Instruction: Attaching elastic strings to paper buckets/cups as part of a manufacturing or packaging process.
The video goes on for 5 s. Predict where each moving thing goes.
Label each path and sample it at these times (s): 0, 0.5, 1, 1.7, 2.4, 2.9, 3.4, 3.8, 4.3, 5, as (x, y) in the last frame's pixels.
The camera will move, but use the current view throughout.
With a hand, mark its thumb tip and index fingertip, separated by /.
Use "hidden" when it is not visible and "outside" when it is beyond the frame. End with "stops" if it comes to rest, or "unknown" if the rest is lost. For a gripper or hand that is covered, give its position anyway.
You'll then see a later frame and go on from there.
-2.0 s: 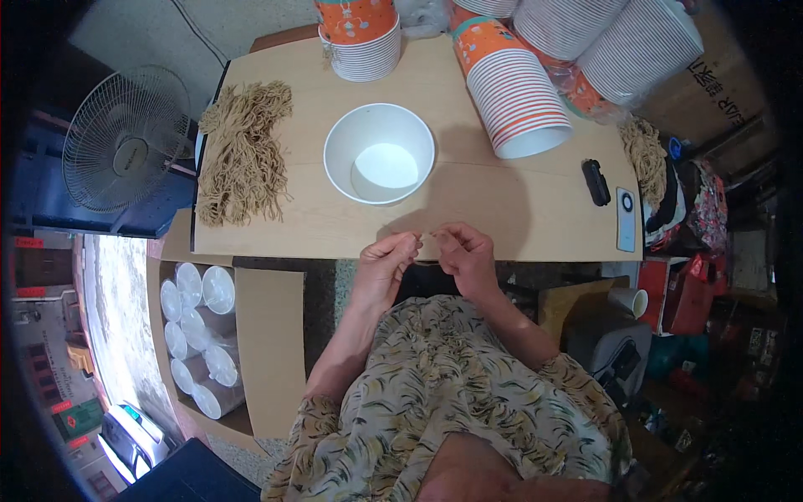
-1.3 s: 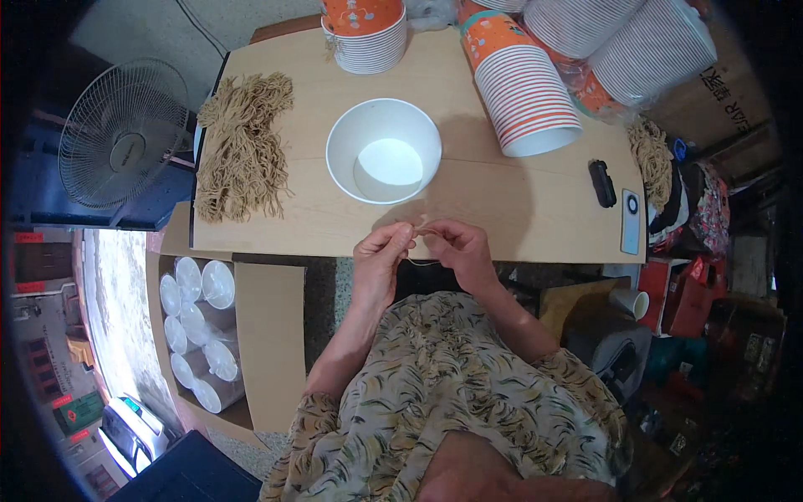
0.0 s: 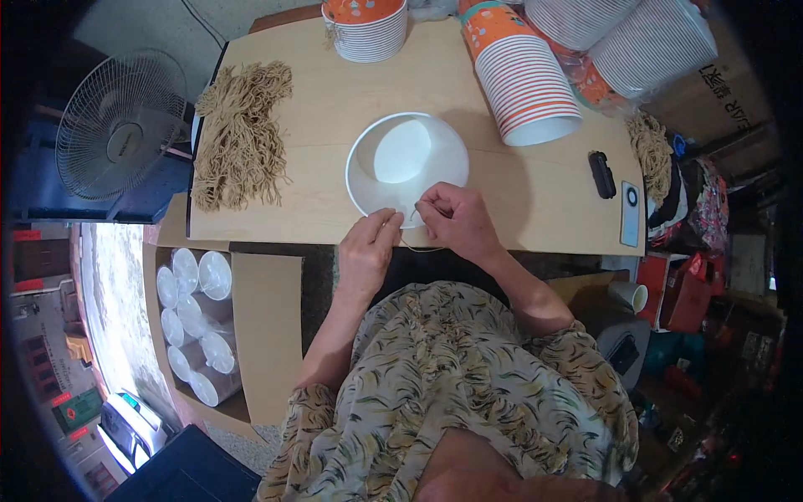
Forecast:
orange paper bucket with white interior: (406, 167) (411, 168) (400, 151) (402, 164) (401, 162) (391, 159) (390, 159) (389, 159) (375, 151) (366, 139)
left hand: (394, 233)/(398, 215) (398, 233)/(402, 216) (399, 215)/(400, 203) (396, 230)/(398, 218) (398, 227)/(398, 217) (397, 227)/(406, 202) (396, 224)/(404, 199) (396, 223)/(404, 205) (394, 211)/(399, 199) (382, 194)/(387, 183)
right hand: (420, 207)/(423, 213) (422, 208)/(426, 211) (425, 182)/(430, 182) (423, 204)/(425, 210) (422, 208)/(427, 212) (417, 204)/(426, 206) (416, 204)/(422, 207) (416, 209)/(423, 210) (427, 203)/(430, 199) (416, 199)/(416, 202)

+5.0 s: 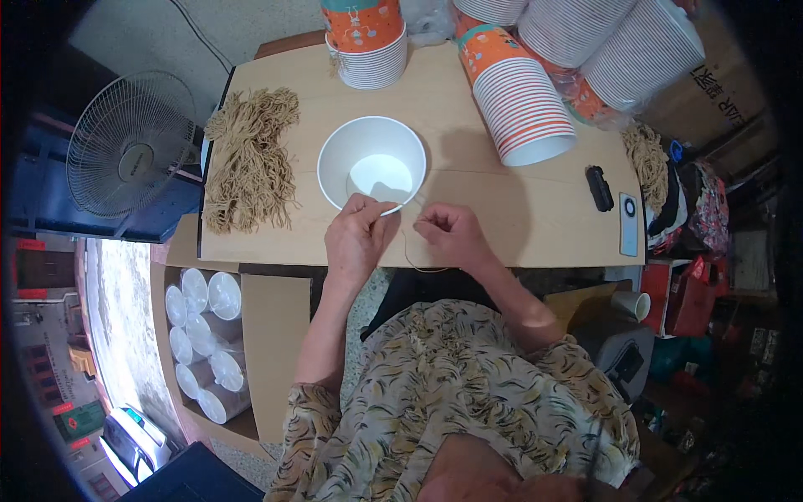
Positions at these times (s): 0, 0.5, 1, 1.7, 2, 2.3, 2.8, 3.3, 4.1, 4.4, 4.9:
tan elastic string: (422, 269) (421, 215) (434, 192) (433, 196) (432, 197) (434, 194) (432, 192) (423, 195) (419, 195) (421, 197) (424, 199)
left hand: (387, 218)/(392, 207) (379, 208)/(383, 198) (425, 191)/(429, 208) (420, 193)/(426, 210) (420, 191)/(427, 208) (417, 191)/(427, 207) (419, 199)/(426, 201) (416, 205)/(417, 194) (409, 201)/(412, 193) (408, 199)/(412, 195) (416, 202)/(417, 197)
right hand: (419, 222)/(420, 224) (447, 220)/(452, 220) (441, 194)/(445, 205) (445, 194)/(448, 187) (441, 199)/(444, 196) (451, 191)/(452, 192) (441, 185)/(439, 185) (430, 186)/(425, 189) (434, 186)/(432, 188) (432, 206)/(432, 196) (431, 206)/(434, 202)

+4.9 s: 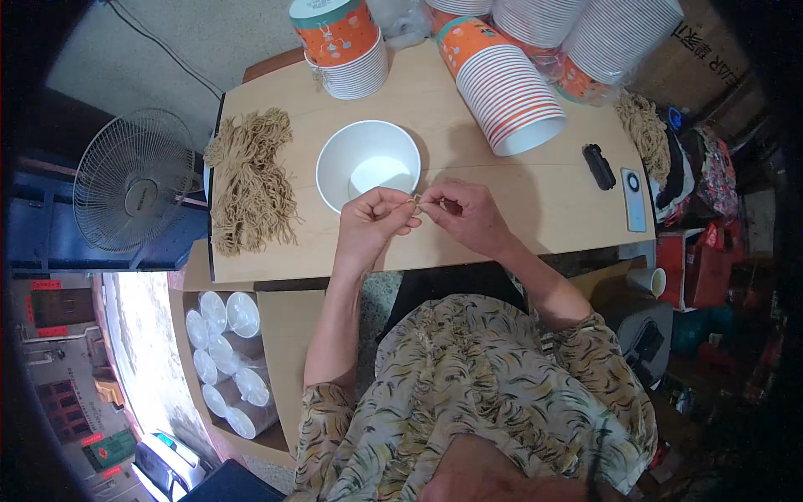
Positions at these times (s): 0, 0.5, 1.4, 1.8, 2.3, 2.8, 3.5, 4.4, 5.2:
tan elastic string: (418, 201) (419, 204) (418, 204) (422, 204) (424, 202) (420, 209) (419, 217) (420, 211) (422, 211)

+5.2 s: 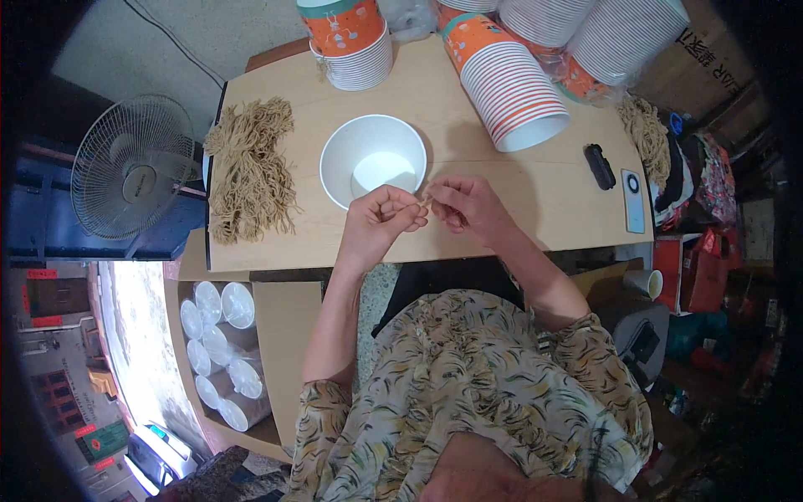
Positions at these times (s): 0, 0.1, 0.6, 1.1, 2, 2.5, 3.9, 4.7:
orange paper bucket with white interior: (373, 159) (373, 159) (373, 159) (377, 163) (377, 162) (338, 162) (337, 157) (327, 156)
tan elastic string: (424, 202) (424, 201) (421, 202) (428, 194) (444, 192) (410, 146) (391, 186) (324, 153)
left hand: (415, 207)/(415, 203) (416, 207)/(416, 203) (414, 205)/(416, 201) (422, 207)/(424, 191) (404, 214)/(391, 197) (384, 186)/(380, 179) (405, 258)/(404, 256) (313, 200)/(312, 187)
right hand: (434, 190)/(428, 200) (432, 190)/(426, 199) (431, 191)/(428, 194) (438, 190)/(434, 190) (475, 198)/(473, 192) (454, 173)/(434, 167) (406, 241)/(399, 235) (335, 242)/(332, 238)

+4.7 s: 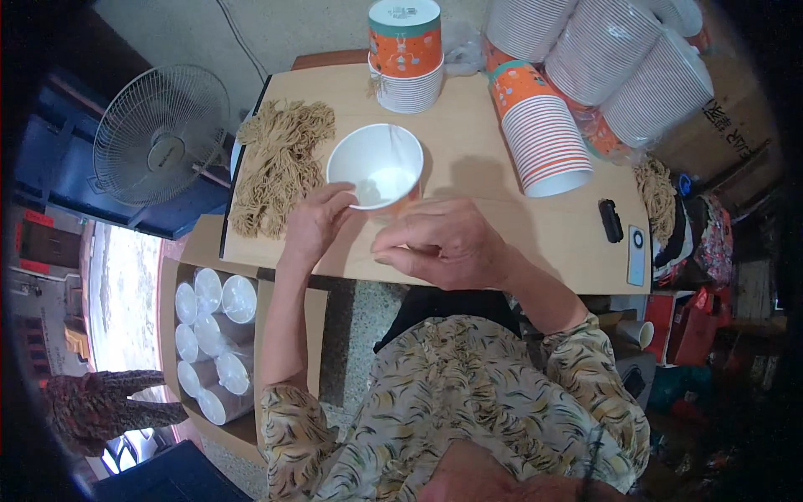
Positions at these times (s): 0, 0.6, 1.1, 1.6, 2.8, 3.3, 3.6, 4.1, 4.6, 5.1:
orange paper bucket with white interior: (375, 171) (385, 204) (395, 165) (400, 167) (403, 169) (398, 183) (396, 192) (390, 196) (392, 190) (394, 186)
tan elastic string: (397, 169) (407, 175) (412, 155) (417, 160) (419, 164) (408, 172) (411, 175) (391, 194) (394, 189) (398, 185)
left hand: (352, 210)/(354, 198) (366, 209)/(370, 203) (373, 230)/(381, 215) (377, 235)/(384, 215) (375, 232)/(388, 219) (387, 242)/(401, 224) (390, 244)/(404, 233) (409, 242)/(417, 229) (415, 234)/(416, 225) (413, 224)/(409, 222)
right hand: (391, 254)/(389, 250) (420, 208)/(421, 199) (415, 207)/(417, 210) (412, 215)/(417, 219) (417, 221)/(423, 222) (414, 221)/(419, 221) (423, 217)/(420, 213) (418, 241)/(426, 236) (419, 245)/(424, 241) (427, 235)/(426, 229)

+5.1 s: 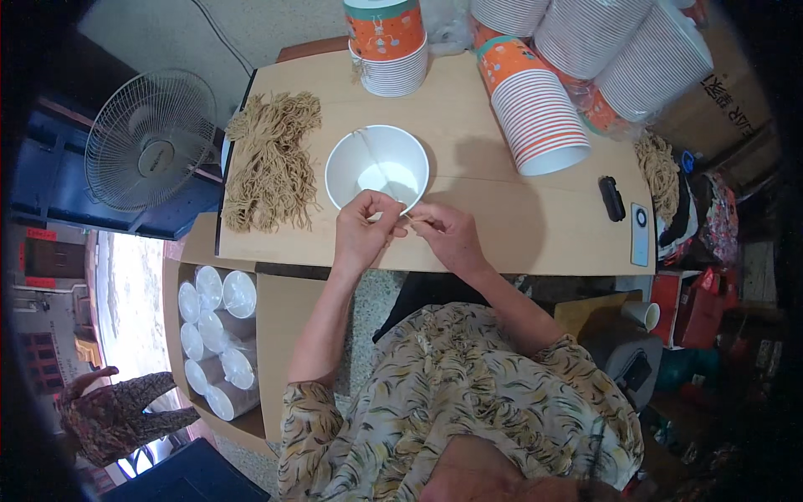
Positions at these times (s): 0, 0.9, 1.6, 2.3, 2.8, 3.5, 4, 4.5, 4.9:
orange paper bucket with white interior: (376, 172) (388, 183) (387, 175) (389, 179) (390, 176) (397, 180) (397, 186) stops
tan elastic string: (381, 171) (394, 174) (389, 170) (402, 196) (405, 195) (404, 200) (399, 202) (403, 211) (395, 199)
left hand: (399, 209)/(395, 207) (384, 211)/(383, 204) (377, 207)/(376, 203) (392, 211)/(409, 212) (392, 210)/(402, 213) (394, 213)/(399, 209) (392, 215)/(392, 208) stops
right hand: (414, 220)/(413, 214) (403, 227)/(402, 223) (397, 205)/(396, 201) (414, 191)/(415, 189) (411, 192)/(412, 194) (409, 190)/(413, 195) (399, 192)/(404, 198) (395, 202)/(404, 208) (397, 195)/(403, 201)

